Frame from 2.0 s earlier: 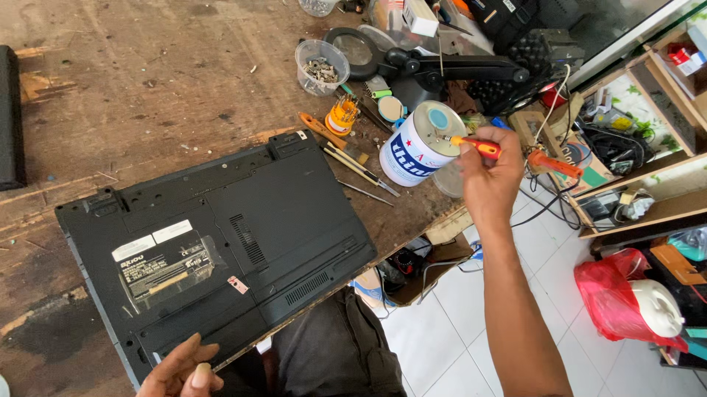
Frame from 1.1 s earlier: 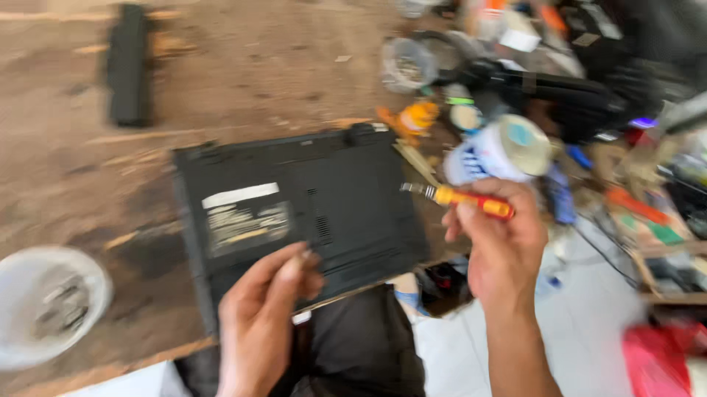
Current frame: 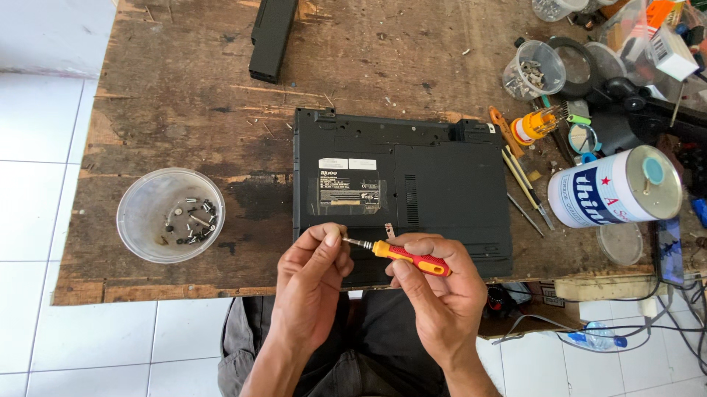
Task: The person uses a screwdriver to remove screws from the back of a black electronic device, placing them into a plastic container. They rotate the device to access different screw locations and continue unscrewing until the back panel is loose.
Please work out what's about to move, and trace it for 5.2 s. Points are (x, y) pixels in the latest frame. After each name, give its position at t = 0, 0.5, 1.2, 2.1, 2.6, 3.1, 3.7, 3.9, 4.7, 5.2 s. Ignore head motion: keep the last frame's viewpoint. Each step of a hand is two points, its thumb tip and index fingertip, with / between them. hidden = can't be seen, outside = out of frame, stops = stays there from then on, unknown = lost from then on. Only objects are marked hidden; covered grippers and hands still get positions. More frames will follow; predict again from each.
red and yellow screwdriver: (400, 255) (397, 258) (370, 252) (335, 259) (349, 251) (315, 283) hidden hidden hidden (289, 289)
left hand: (335, 236)/(340, 235) (315, 249)/(315, 237) (275, 243)/(283, 239) (289, 242)/(301, 249) (262, 245)/(289, 237) (295, 306)/(287, 281) (301, 300)/(292, 278) (300, 300)/(293, 278) (303, 311)/(296, 278) (303, 306)/(300, 279)
right hand: (399, 267)/(409, 252) (400, 271)/(407, 257) (371, 265)/(380, 247) (341, 267)/(334, 264) (351, 261)/(353, 247) (318, 293)/(305, 281) (294, 302)/(275, 291) (271, 290)/(289, 287) (254, 309)/(288, 297) (298, 299)/(282, 292)

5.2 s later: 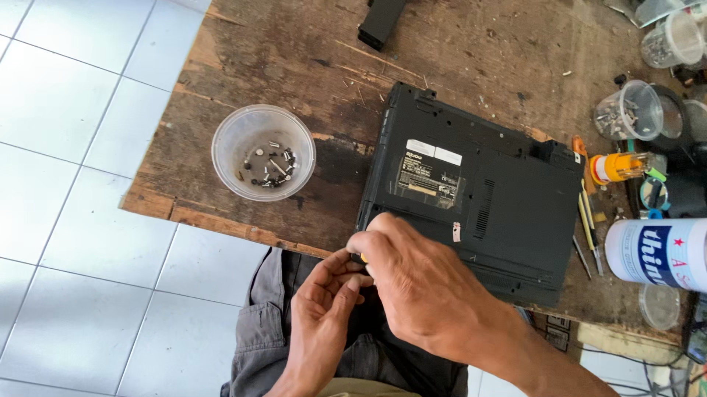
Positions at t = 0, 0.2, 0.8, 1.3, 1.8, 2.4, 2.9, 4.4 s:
red and yellow screwdriver: (365, 258) (367, 258) (372, 258) (375, 258) (371, 256) (369, 259) (367, 261) (315, 164)
left hand: (357, 278)/(355, 251) (356, 280)/(353, 252) (351, 277)/(354, 251) (355, 279)/(351, 251) (354, 275)/(356, 252) (353, 276)/(352, 252) (353, 274)/(357, 251) (398, 269)/(369, 229)
right hand: (371, 270)/(358, 259) (345, 265)/(375, 252) (362, 255)/(372, 270) (352, 260)/(401, 269) (355, 276)/(376, 249) (376, 263)/(385, 274) (368, 258)/(378, 266) (310, 172)/(310, 161)

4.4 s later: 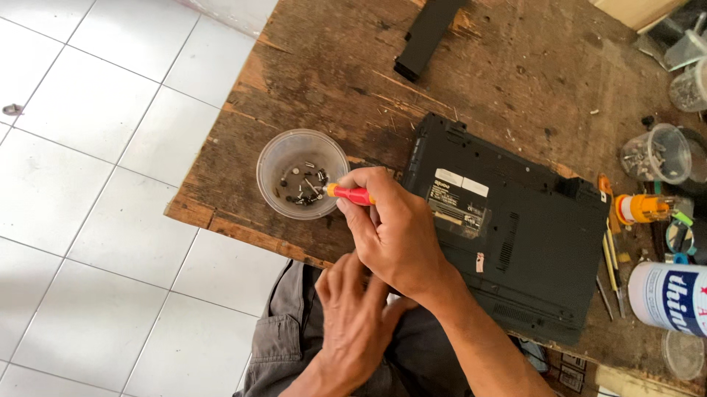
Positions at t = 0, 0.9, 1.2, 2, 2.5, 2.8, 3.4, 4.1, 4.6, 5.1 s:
red and yellow screwdriver: (347, 193) (341, 186) (419, 193) (549, 318) (537, 389) outside outside (614, 388) (613, 372) (605, 357)
black laptop: (499, 229) (500, 226) (498, 217) (509, 217) (509, 217) (509, 217) (509, 217) (493, 212) (489, 211) (477, 205)
left hand: (416, 297)/(389, 255) (390, 272)/(400, 243) (388, 235)/(378, 197) (496, 289)/(499, 290) (481, 341)/(484, 344) (488, 355)/(489, 359) (545, 374)/(540, 351) (535, 334)/(534, 301) (538, 333)/(539, 301) (541, 333)/(542, 303)
right hand: (342, 200)/(343, 189) (332, 191)/(336, 182) (417, 197)/(423, 186) (559, 328)/(568, 316) outside/(546, 393) outside outside outside/(629, 391) (614, 382)/(614, 371) (586, 354)/(601, 337)

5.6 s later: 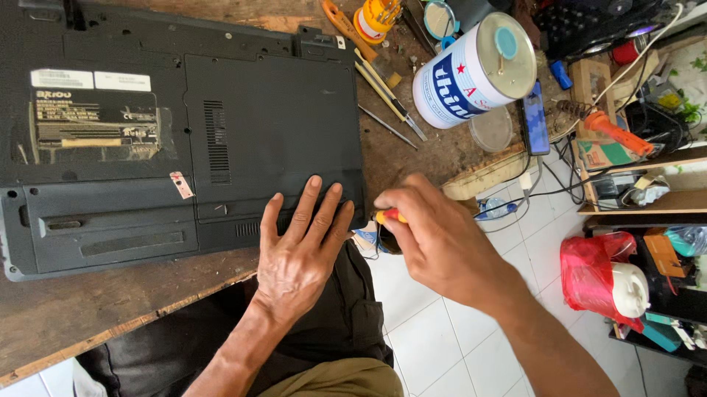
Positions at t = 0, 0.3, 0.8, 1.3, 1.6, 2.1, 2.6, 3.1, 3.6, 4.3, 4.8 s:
right hand: (387, 221)/(384, 208) (395, 226)/(385, 209) (371, 216)/(382, 210) (375, 236)/(387, 203) (370, 232)/(401, 207) (392, 225)/(404, 222) (387, 222)/(412, 226) (382, 221)/(423, 229) (375, 225)/(402, 217) (377, 227)/(384, 207) (376, 225)/(388, 218)

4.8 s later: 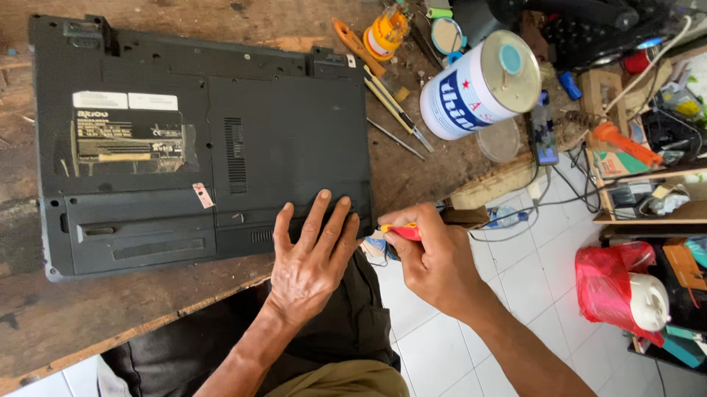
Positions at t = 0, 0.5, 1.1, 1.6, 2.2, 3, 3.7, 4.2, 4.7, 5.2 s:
red and yellow screwdriver: (399, 230) (421, 225) (416, 242) (411, 235) (379, 198) (392, 194) (399, 190) (388, 185) (382, 178) (416, 181)
black laptop: (210, 151) (210, 149) (208, 147) (204, 146) (212, 154) (207, 155) (205, 158) (204, 149) (227, 160) (220, 170)
left hand: (358, 237)/(357, 217) (296, 259)/(280, 229) (286, 270)/(280, 240) (173, 230)/(112, 198) (71, 126)/(27, 155) (65, 121)/(8, 169) (53, 127)/outside (75, 121)/(5, 161) (87, 154)/outside outside
right hand: (383, 234)/(395, 226) (415, 229)/(423, 212) (421, 241)/(423, 225) (396, 229)/(397, 207) (348, 197)/(353, 167) (354, 206)/(358, 161) (359, 208)/(367, 159) (351, 198)/(353, 160) (343, 187)/(354, 165) (406, 164)/(407, 151)

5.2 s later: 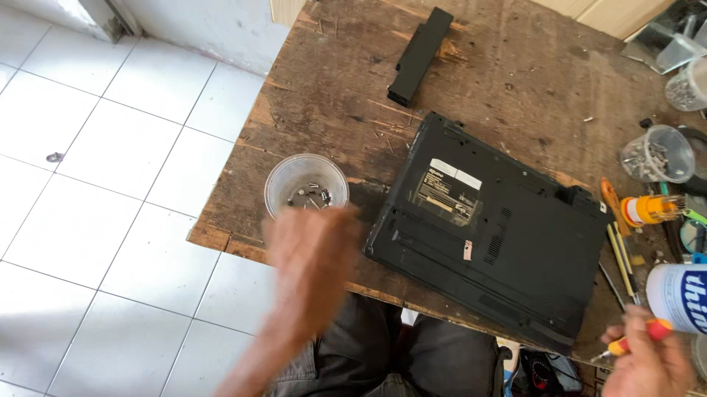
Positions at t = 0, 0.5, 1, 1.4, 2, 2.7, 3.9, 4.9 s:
red and yellow screwdriver: (632, 341) (636, 333) (641, 347) (641, 353) (634, 334) (610, 316) (615, 336) (623, 350)
clear plastic container with a few screws: (306, 190) (306, 190) (306, 190) (310, 204) (317, 190) (324, 197) stops
left hand: (328, 222)/(341, 218) (298, 186)/(308, 193) (290, 189)/(295, 198) (292, 199)/(294, 208) (327, 221)/(298, 200) (318, 242)/(303, 193) (303, 196)/(310, 208) (328, 194)/(317, 202)
right hand: (629, 320)/(635, 310) (637, 319)/(654, 299) (640, 330)/(649, 320) (638, 312)/(611, 362) (680, 341)/(664, 316) (611, 307)/(618, 289) (618, 328)/(628, 313) (626, 345)/(638, 329)

